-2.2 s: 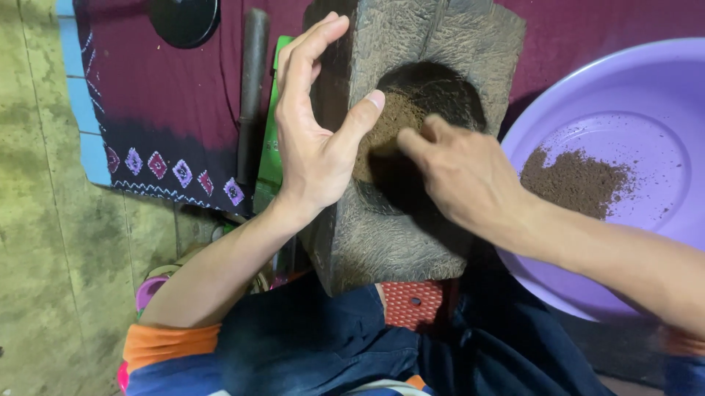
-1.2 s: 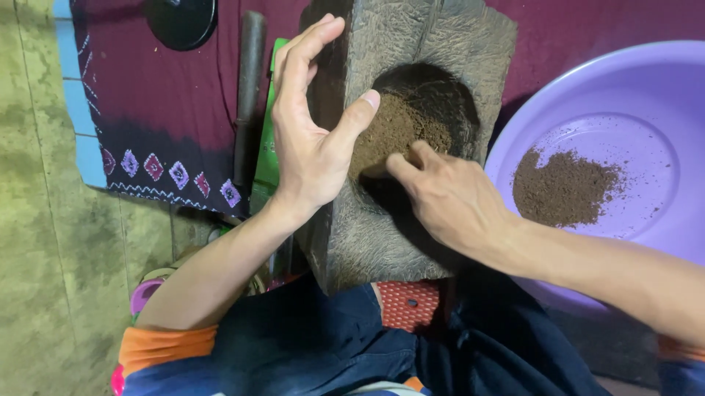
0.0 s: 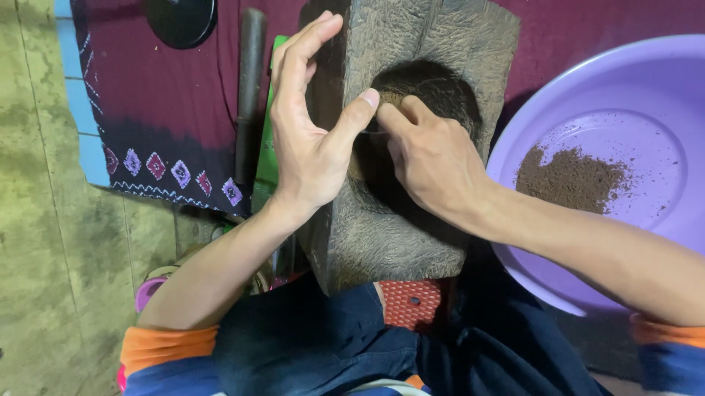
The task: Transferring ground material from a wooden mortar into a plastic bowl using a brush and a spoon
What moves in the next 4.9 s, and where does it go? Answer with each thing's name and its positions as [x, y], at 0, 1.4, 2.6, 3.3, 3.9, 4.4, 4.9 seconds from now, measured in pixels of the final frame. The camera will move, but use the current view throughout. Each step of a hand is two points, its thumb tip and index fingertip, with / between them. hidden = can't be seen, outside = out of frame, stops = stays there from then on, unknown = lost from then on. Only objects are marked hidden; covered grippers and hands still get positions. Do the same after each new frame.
metal spoon: [376, 129] [376, 163] [365, 139] [377, 180] stops
right hand: [395, 138]/[384, 120] [417, 174]/[404, 160] [397, 145]/[368, 118] [420, 192]/[389, 170] [421, 179]/[396, 164] [419, 183]/[401, 167] [422, 182]/[401, 167]

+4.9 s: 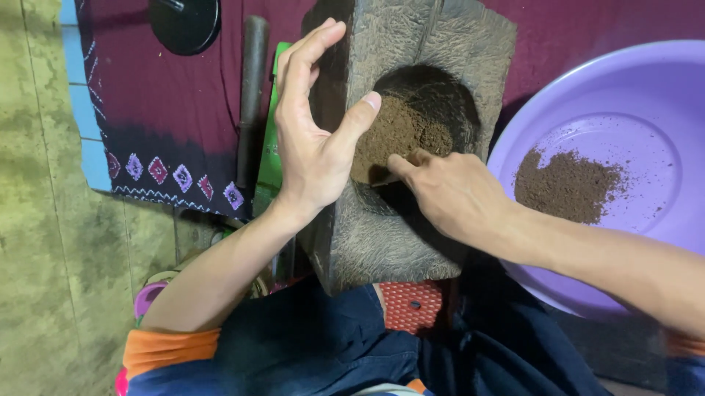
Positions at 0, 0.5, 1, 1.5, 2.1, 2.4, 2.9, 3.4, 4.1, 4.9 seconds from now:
metal spoon: [383, 178] [374, 180] [374, 178] [374, 174] [374, 183] [362, 151] [366, 148] [370, 159] [385, 104] [387, 164]
right hand: [424, 183]/[403, 168] [412, 181]/[385, 168] [415, 181]/[386, 167] [420, 179]/[395, 165] [418, 185]/[397, 174] [393, 157]/[366, 125] [401, 153]/[385, 133] [408, 157]/[395, 148] [412, 106]/[406, 104] [429, 173]/[410, 155]

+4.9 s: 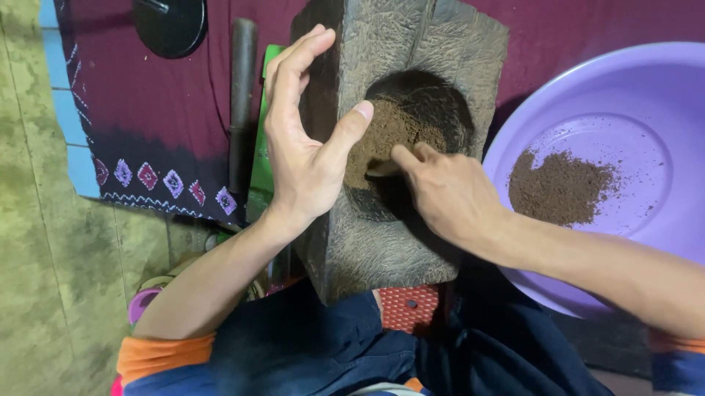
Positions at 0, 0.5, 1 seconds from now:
right hand: [425, 179]/[404, 160] [414, 181]/[396, 163] [410, 178]/[398, 164]

